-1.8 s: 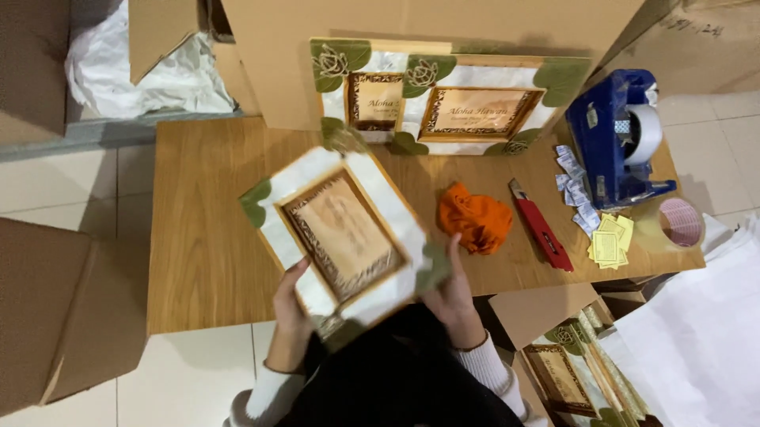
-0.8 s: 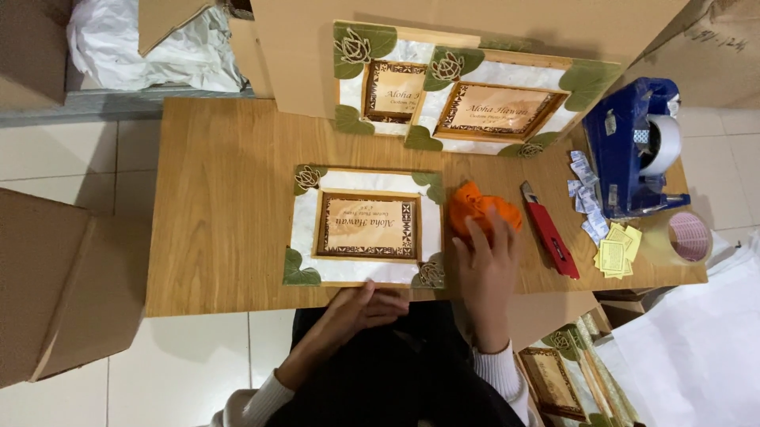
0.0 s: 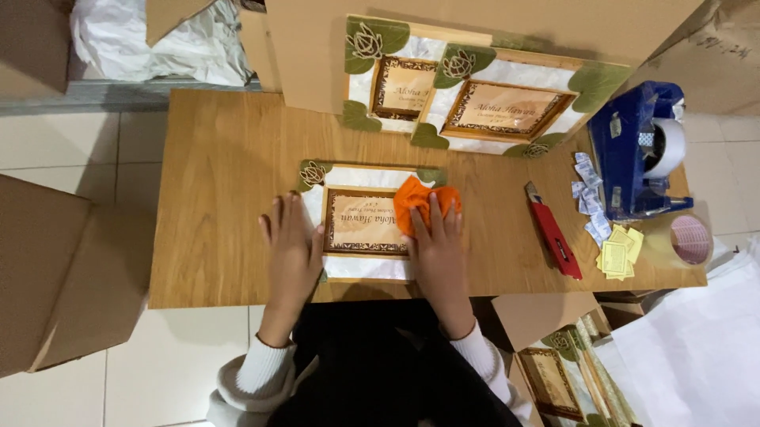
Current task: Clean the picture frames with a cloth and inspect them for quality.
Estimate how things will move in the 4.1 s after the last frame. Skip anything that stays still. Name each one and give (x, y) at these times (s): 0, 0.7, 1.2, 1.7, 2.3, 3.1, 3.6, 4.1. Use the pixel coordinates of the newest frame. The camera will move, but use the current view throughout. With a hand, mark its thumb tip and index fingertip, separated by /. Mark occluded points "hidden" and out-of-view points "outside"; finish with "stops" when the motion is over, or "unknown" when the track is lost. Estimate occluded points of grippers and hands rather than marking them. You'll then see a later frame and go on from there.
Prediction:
white picture frame with green leaf corners: (372, 222) (375, 225) (376, 226) (376, 227) (357, 244) (347, 243) (402, 250) (403, 232)
orange cloth: (425, 205) (344, 225) (419, 207) (424, 178) (424, 262) (402, 192) (471, 250) (468, 243)
left hand: (321, 225)/(298, 200) (313, 232)/(306, 198) (316, 228)/(309, 202) (393, 298)/(388, 251) (297, 270)/(292, 233) (372, 331)/(391, 299) (358, 317)/(364, 253) (362, 269)/(359, 227)
right hand: (404, 238)/(410, 209) (344, 255)/(334, 238) (427, 222)/(419, 219) (415, 199)/(411, 180) (413, 281)/(418, 262) (390, 218)/(393, 186) (446, 263)/(475, 244) (442, 251)/(473, 232)

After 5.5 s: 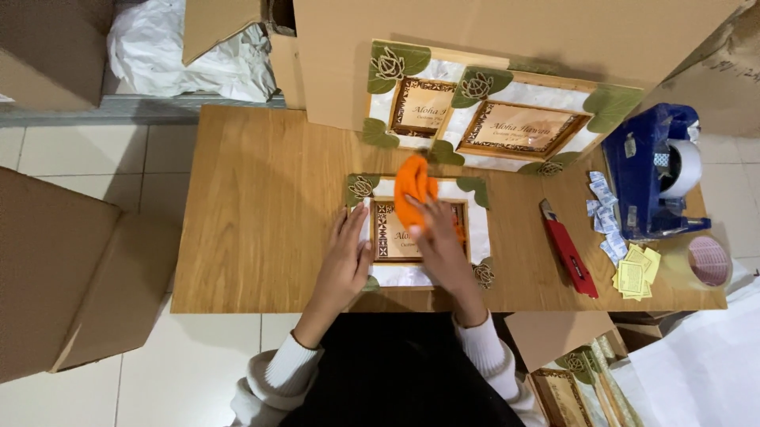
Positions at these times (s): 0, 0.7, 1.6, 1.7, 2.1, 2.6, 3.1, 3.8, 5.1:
orange cloth: (416, 193) (455, 204) (454, 228) (461, 234) (413, 242) (363, 185) (353, 183) (374, 262) (400, 275)
left hand: (369, 247)/(367, 211) (369, 245)/(373, 217) (466, 255)/(462, 221) (469, 261)/(477, 231) (389, 264)/(426, 243) (352, 205)/(376, 183) (336, 194)/(355, 176) (361, 280)/(380, 271) (387, 308)/(416, 282)
right hand: (410, 226)/(402, 201) (442, 231)/(441, 211) (487, 232)/(492, 210) (488, 232)/(492, 211) (489, 231)/(492, 210) (484, 229)/(488, 208) (483, 230)/(487, 208) (484, 230)/(487, 210) (483, 232)/(480, 207)

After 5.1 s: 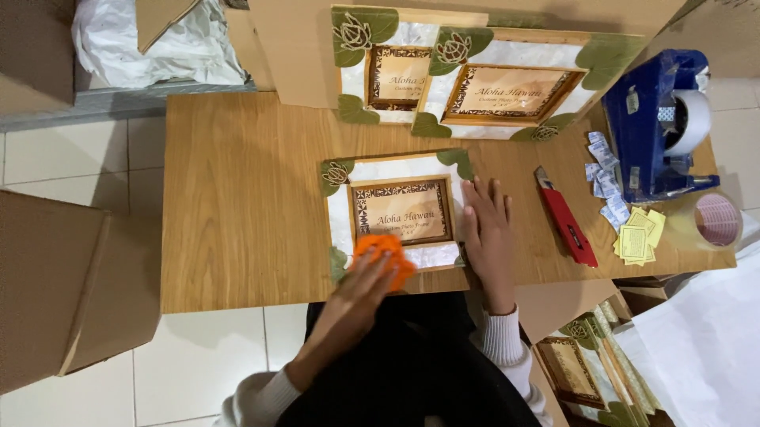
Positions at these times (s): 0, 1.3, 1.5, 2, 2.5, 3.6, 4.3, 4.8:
orange cloth: (382, 260) (368, 255) (394, 259) (294, 237) (382, 255) (405, 214) (387, 253) (523, 251)
left hand: (373, 294)/(398, 266) (357, 281)/(381, 254) (408, 282)/(426, 271) (278, 254)/(291, 233) (378, 273)/(404, 260) (368, 249)/(367, 210) (352, 235)/(335, 205) (347, 235)/(335, 208)
right hand: (467, 209)/(464, 182) (460, 209)/(462, 187) (460, 206)/(463, 185) (461, 206)/(462, 187) (461, 208)/(463, 189) (421, 244)/(417, 228) (379, 264)/(366, 258) (507, 271)/(504, 242)

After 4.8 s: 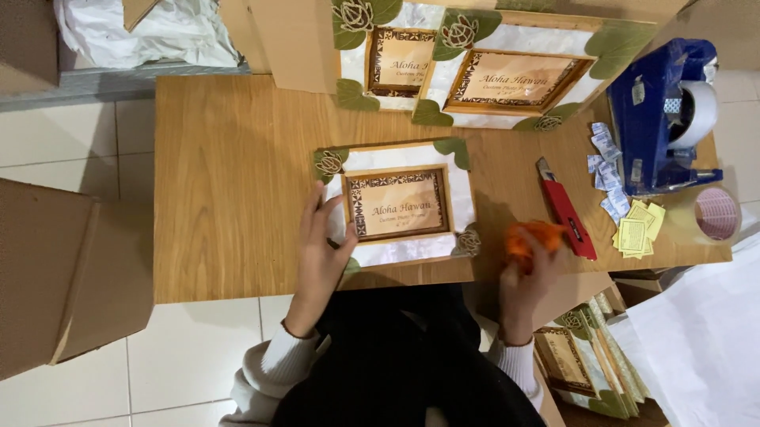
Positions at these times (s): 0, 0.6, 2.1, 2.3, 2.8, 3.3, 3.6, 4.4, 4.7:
white picture frame with green leaf corners: (397, 205) (388, 206) (396, 228) (394, 227) stops
orange cloth: (532, 243) (477, 240) (466, 241) (476, 289) (447, 184) (422, 167) (453, 170) (465, 170) (466, 204)
left hand: (354, 225)/(342, 199) (341, 226)/(332, 195) (343, 239)/(345, 208) stops
right hand: (515, 263)/(513, 234) (484, 252)/(467, 239) (460, 260)/(453, 245) (472, 301)/(463, 288) (427, 196)/(421, 181) (418, 184)/(408, 171) (433, 188)/(430, 178) (463, 188)/(446, 170) (473, 223)/(454, 213)

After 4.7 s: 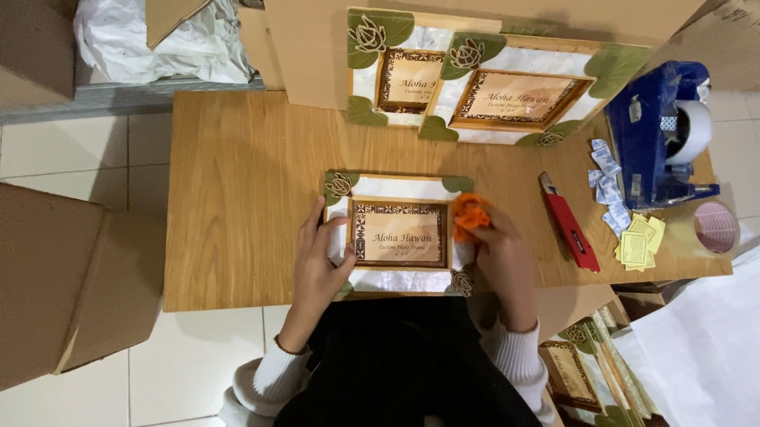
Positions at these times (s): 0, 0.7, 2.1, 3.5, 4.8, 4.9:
orange cloth: (470, 217) (470, 200) (493, 246) (436, 245) (389, 202) (365, 203)
left hand: (348, 248)/(346, 222) (348, 246)/(344, 220) (349, 241)/(343, 216) (329, 233)/(330, 213) (347, 238)/(334, 208) (345, 241)/(333, 209)
right hand: (477, 236)/(458, 225) (470, 228)/(463, 208) (505, 266)/(485, 241) (440, 261)/(425, 257) (387, 219)/(372, 205) (369, 220)/(352, 209)

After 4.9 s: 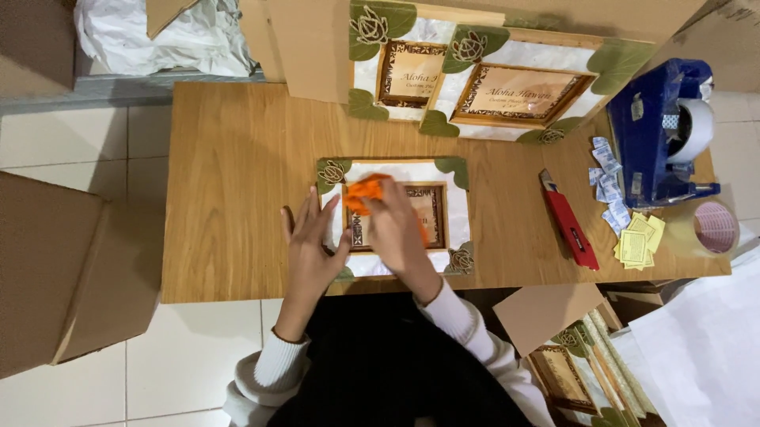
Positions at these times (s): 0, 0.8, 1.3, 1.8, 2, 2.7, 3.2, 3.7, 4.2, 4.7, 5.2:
orange cloth: (369, 195) (356, 193) (364, 240) (450, 181) (440, 192) (357, 230) (409, 195) (380, 237) (443, 185) (439, 246) (383, 249)
left hand: (349, 231)/(338, 199) (332, 224)/(336, 201) (332, 224)/(335, 200) (334, 223)/(334, 200) (340, 224)/(333, 199) stops
right hand: (373, 212)/(356, 200) (364, 214)/(355, 199) (377, 265)/(357, 254) (447, 194)/(438, 191) (438, 207)/(433, 203) (369, 242)/(352, 237) (415, 210)/(394, 199) (369, 269)/(362, 243) (449, 206)/(435, 190) (453, 258)/(444, 248) (383, 265)/(373, 248)

